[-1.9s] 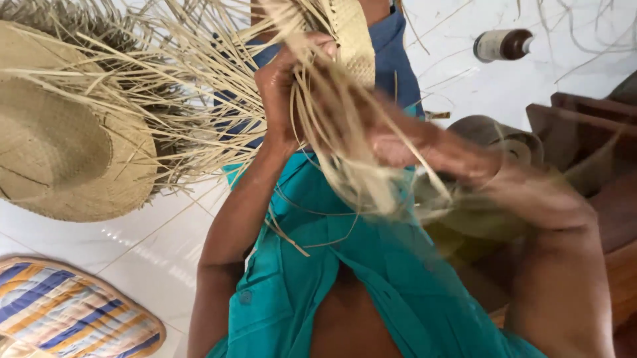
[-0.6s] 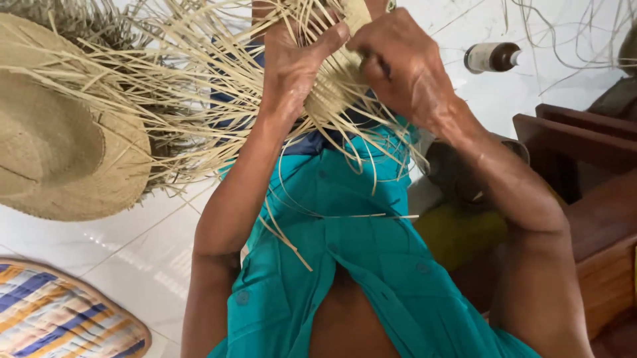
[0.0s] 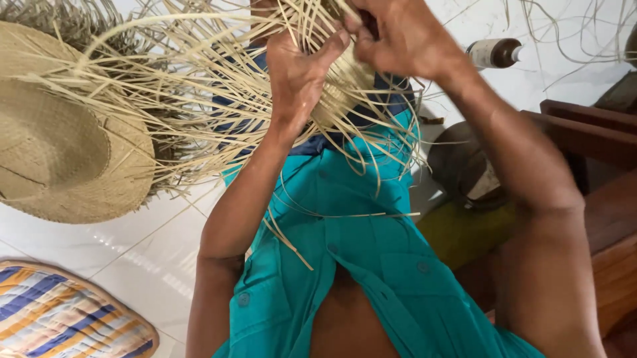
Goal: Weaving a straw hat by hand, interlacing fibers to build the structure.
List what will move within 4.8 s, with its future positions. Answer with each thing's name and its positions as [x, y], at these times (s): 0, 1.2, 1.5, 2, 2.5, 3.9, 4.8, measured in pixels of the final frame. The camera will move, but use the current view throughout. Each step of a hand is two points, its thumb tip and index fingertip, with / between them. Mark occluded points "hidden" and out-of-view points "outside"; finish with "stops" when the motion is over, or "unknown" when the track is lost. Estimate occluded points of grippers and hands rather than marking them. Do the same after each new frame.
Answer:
partly woven straw hat with loose fibers: [333, 72] [331, 70] [330, 69] [328, 67] [320, 65] [313, 65] [313, 65]
left hand: [346, 39]/[341, 22] [334, 43]/[321, 32] [336, 34]/[326, 2] [300, 104]/[297, 90] [291, 106]/[296, 101] [308, 103]/[306, 91] [313, 101]/[308, 93]
right hand: [362, 31]/[361, 32] [270, 168]/[269, 163] [275, 195]/[275, 191] [279, 177]/[281, 176] [260, 187]/[248, 195] [307, 91]/[309, 82] [297, 78]/[304, 80]

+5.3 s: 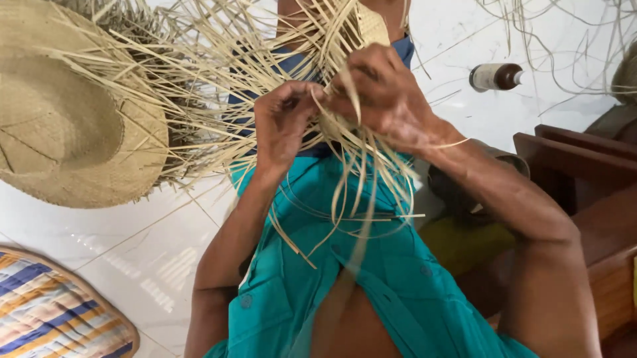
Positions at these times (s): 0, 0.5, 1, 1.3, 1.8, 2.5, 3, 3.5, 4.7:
left hand: [321, 98]/[323, 93] [325, 114]/[323, 101] [323, 95]/[326, 96] [323, 106]/[322, 101] [319, 101]/[322, 90] [327, 109]/[333, 90] [333, 107]/[333, 94] [328, 102]/[340, 84] [342, 99]/[341, 90]
right hand: [331, 98]/[317, 93] [326, 89]/[332, 86] [328, 104]/[334, 84] [342, 95]/[336, 81] [340, 94]/[328, 94] [339, 92]/[332, 88] [342, 77]/[341, 68] [346, 97]/[347, 73] [340, 76]/[339, 72]

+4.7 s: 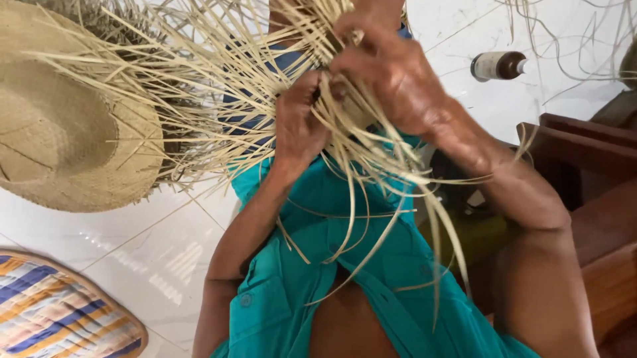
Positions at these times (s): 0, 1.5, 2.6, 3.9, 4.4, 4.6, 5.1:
left hand: [341, 96]/[339, 87] [336, 121]/[349, 86] [337, 122]/[350, 86] [341, 68]/[336, 61] [334, 50]/[336, 43] outside [342, 49]/[326, 35]
right hand: [338, 72]/[337, 68] [355, 85]/[359, 80] [356, 89]/[361, 86] [353, 86]/[352, 78] [366, 133]/[331, 134] [380, 129]/[342, 140] [362, 148]/[342, 150]

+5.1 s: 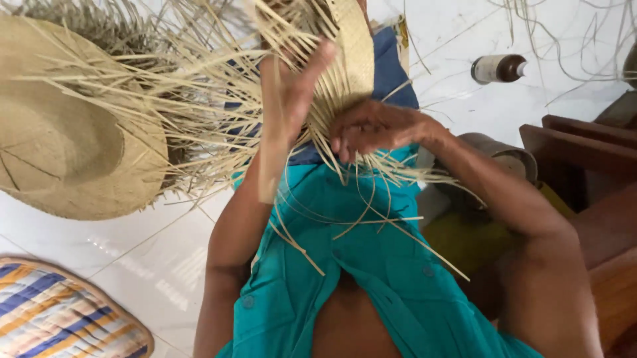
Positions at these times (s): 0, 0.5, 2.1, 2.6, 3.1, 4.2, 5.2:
left hand: [332, 51]/[318, 38] [328, 71]/[324, 66] [354, 69]/[350, 63] [358, 75]/[351, 68] [344, 68]/[334, 56] [326, 114]/[305, 113] [306, 115]/[311, 115]
right hand: [357, 148]/[337, 151] [447, 50]/[466, 59] [534, 15]/[581, 10] [355, 70]/[346, 56] [330, 112]/[320, 110] [284, 162]/[288, 166] [378, 73]/[333, 33]

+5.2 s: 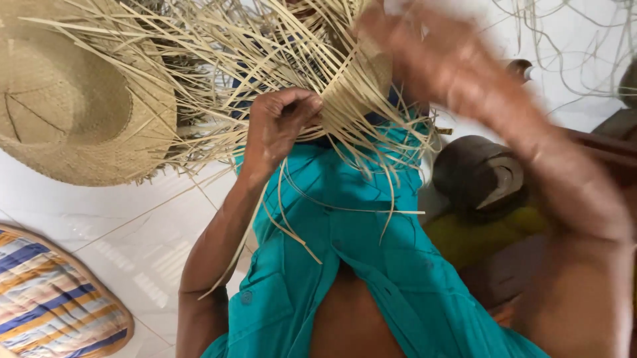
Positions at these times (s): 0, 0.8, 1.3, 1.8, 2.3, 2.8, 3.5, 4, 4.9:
left hand: [318, 104]/[323, 105] [322, 96]/[326, 91] [325, 95]/[325, 91] [328, 90]/[329, 81] [331, 97]/[331, 90] [329, 97]/[327, 88] [333, 99]/[332, 86] [344, 105]/[337, 85] [343, 100]/[340, 94]
right hand: [397, 65]/[361, 19] [332, 84]/[334, 83] [326, 71]/[333, 74] [344, 89]/[346, 91] [340, 75]/[338, 72] [337, 85]/[336, 90] [337, 81]/[346, 92] [341, 61]/[348, 69] [344, 77]/[352, 80]

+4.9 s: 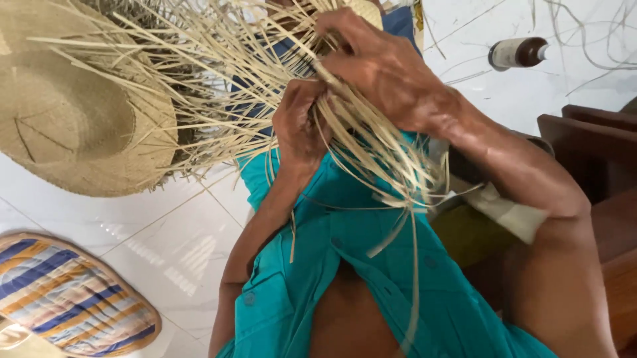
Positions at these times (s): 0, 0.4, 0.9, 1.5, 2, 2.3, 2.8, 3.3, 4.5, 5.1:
partly woven straw hat with loose fibers: [336, 62] [338, 63] [341, 60] [338, 59] [335, 58] [339, 57] [336, 58] [342, 64] [322, 70] [317, 67]
left hand: [333, 96]/[329, 90] [334, 102]/[331, 87] [309, 86]/[326, 95] [336, 91]/[337, 81] [335, 97]/[333, 85] [338, 85]/[345, 87] [334, 105]/[342, 80] [345, 101]/[346, 87] [325, 85]/[326, 67] [252, 31]/[267, 16]
right hand: [331, 72]/[339, 75] [335, 68]/[327, 39] [327, 79]/[329, 52] [338, 87]/[333, 71] [341, 80]/[342, 61] [346, 80]/[348, 78] [346, 71]/[353, 74] [341, 76]/[345, 72] [347, 66]/[345, 64] [372, 113]/[346, 99]

